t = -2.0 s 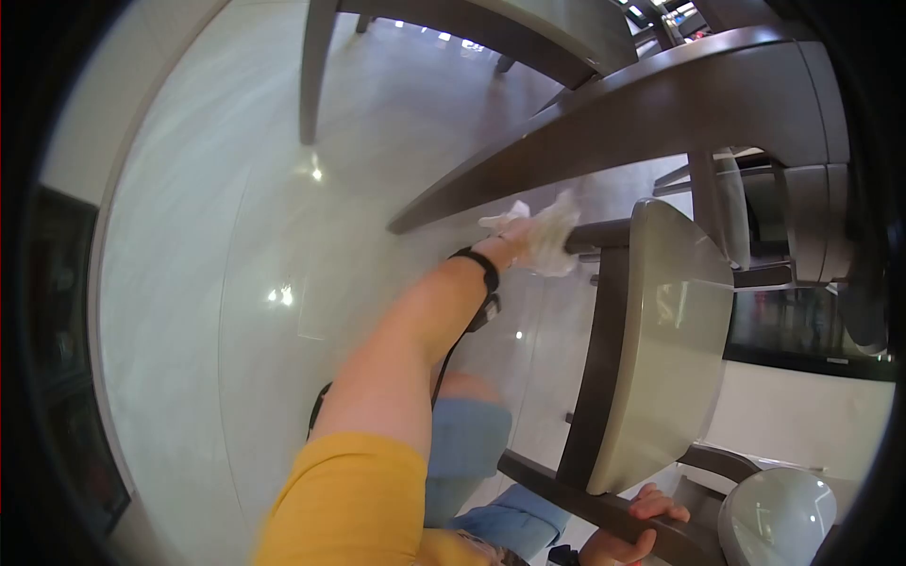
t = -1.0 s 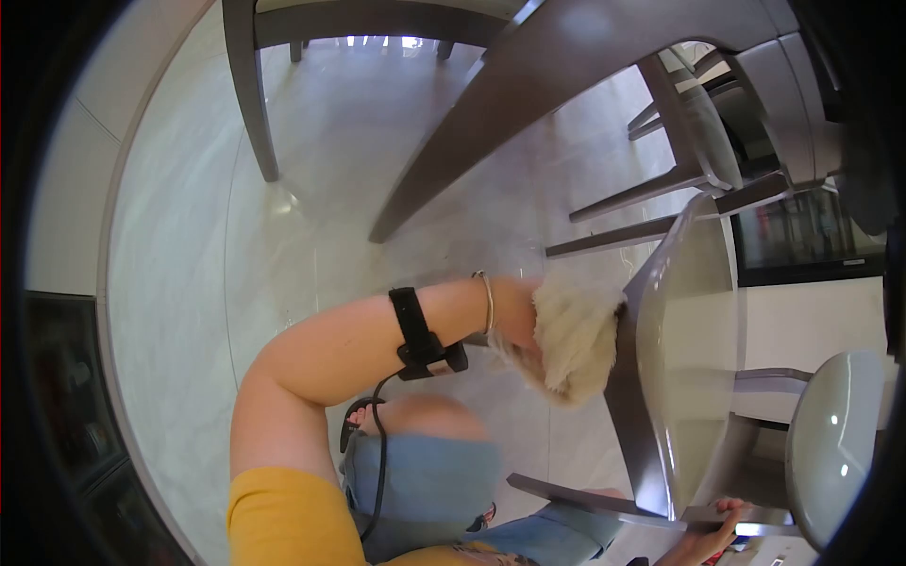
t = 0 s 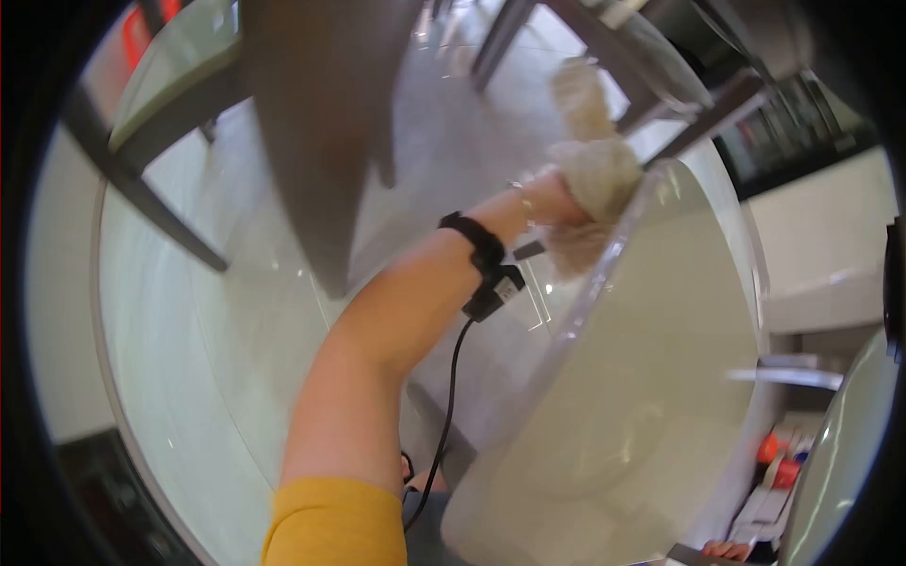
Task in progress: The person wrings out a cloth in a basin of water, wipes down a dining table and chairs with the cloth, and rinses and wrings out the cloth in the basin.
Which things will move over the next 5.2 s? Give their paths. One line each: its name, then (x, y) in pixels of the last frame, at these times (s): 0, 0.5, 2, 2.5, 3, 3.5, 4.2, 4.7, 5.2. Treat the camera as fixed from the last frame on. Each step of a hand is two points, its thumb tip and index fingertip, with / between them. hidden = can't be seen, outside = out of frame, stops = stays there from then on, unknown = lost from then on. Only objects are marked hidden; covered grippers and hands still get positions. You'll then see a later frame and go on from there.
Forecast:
off-white cloth: (592, 181) (517, 253) hidden hidden hidden hidden hidden hidden hidden
glossy grey dining chair: (651, 410) (630, 376) hidden hidden hidden hidden hidden hidden hidden
left hand: (610, 209)/(625, 188) (549, 245)/(550, 235) unknown
right hand: (726, 555)/(733, 545) (722, 558)/(730, 549) outside unknown

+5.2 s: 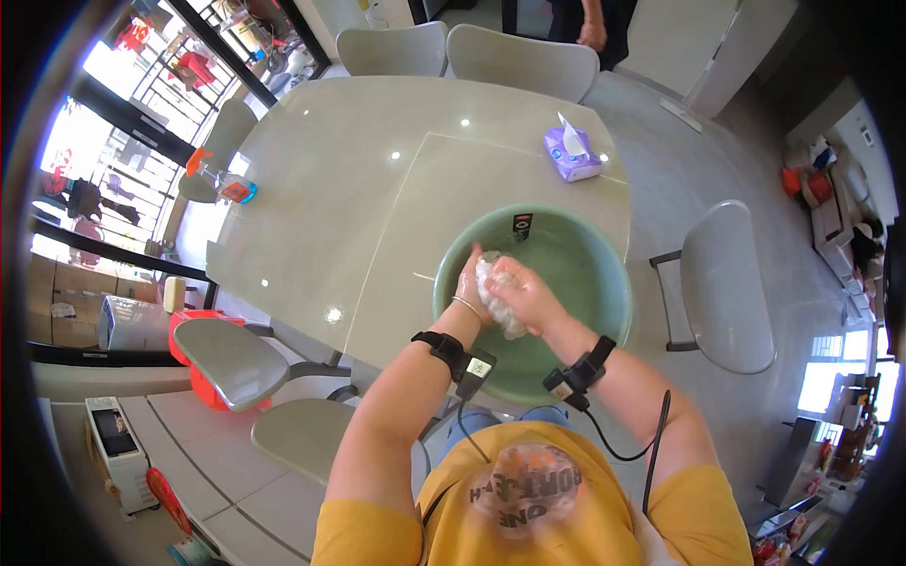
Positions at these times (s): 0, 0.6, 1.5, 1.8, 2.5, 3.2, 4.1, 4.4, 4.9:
off-white cloth: (498, 294) (527, 301) (523, 311) (517, 303) (503, 291) (497, 278) (525, 285) (516, 306) (523, 276)
left hand: (475, 237)/(514, 256) (521, 286)/(521, 283) (485, 335)/(485, 312) (499, 339)/(514, 309) (501, 376)/(483, 358) (508, 386)/(493, 376) (494, 340)/(511, 301) (507, 314)/(519, 301) (478, 298)/(482, 269)
right hand: (486, 285)/(491, 282) (521, 265)/(532, 262) (581, 309)/(561, 286) (560, 328)/(536, 298) (530, 301)/(521, 278) (592, 238)/(554, 240) (569, 306)/(545, 282) (554, 327)/(524, 270) (563, 284)/(552, 251)

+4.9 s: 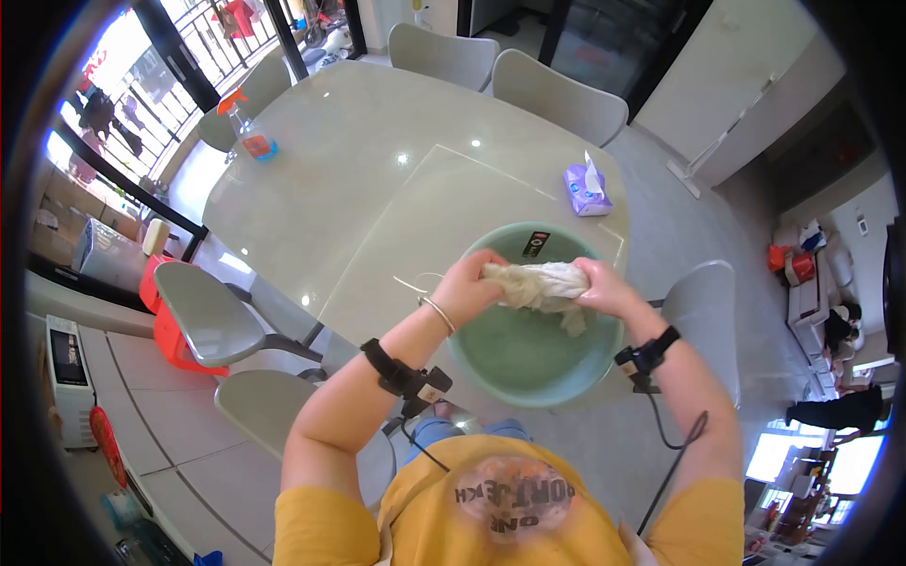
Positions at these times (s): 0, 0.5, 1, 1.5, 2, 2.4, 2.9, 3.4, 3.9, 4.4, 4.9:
off-white cloth: (538, 284) (564, 307) (576, 324) (519, 302) (513, 295) (557, 317) (551, 296) (552, 300) (548, 307) (543, 292) (562, 296)
left hand: (499, 294)/(506, 269) (509, 270)/(565, 288) (513, 293)/(535, 304) (496, 303)/(514, 342) (492, 292)/(536, 329) (482, 274)/(540, 273) (519, 279)/(556, 286) (540, 281)/(583, 278) (565, 305)/(565, 312) (560, 329)/(538, 300) (532, 289)/(582, 287)
right hand: (569, 300)/(564, 270) (600, 334)/(583, 296) (619, 347)/(616, 309) (530, 306)/(523, 280) (538, 283)/(526, 276) (613, 339)/(609, 330) (589, 258)/(579, 256) (607, 289)/(562, 258) (543, 262)/(549, 265) (542, 272)/(545, 255) (638, 268)/(579, 228)

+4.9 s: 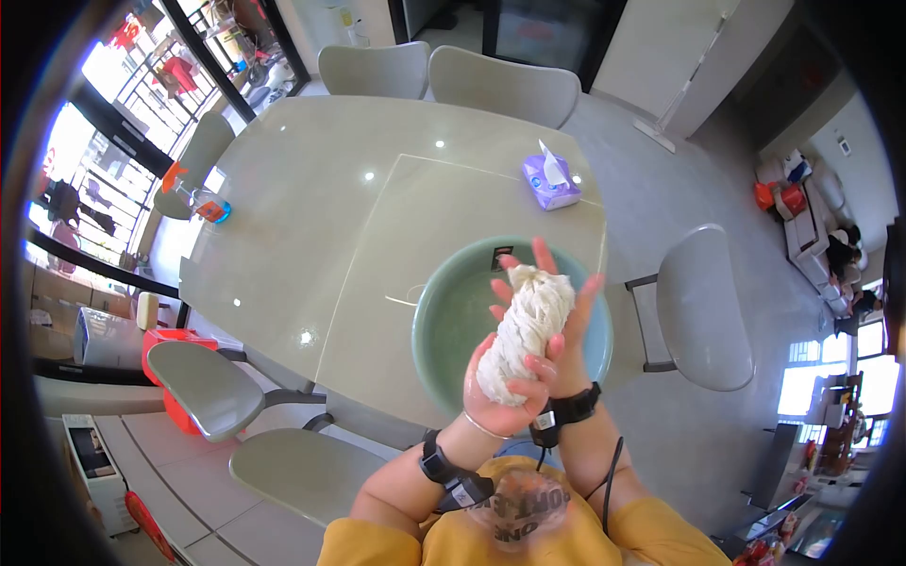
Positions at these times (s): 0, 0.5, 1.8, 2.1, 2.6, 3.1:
off-white cloth: (525, 333) (517, 330) (551, 354) (548, 371) (519, 309) (517, 275)
left hand: (489, 333)/(548, 317) (535, 337)/(541, 331) (521, 326)/(592, 339) (535, 388)/(587, 375) (552, 341)/(545, 325) (533, 304)/(518, 281)
right hand: (609, 282)/(533, 249) (503, 304)/(512, 292) (612, 305)/(556, 253) (613, 304)/(585, 309) (497, 305)/(487, 297) (504, 271)/(502, 264)

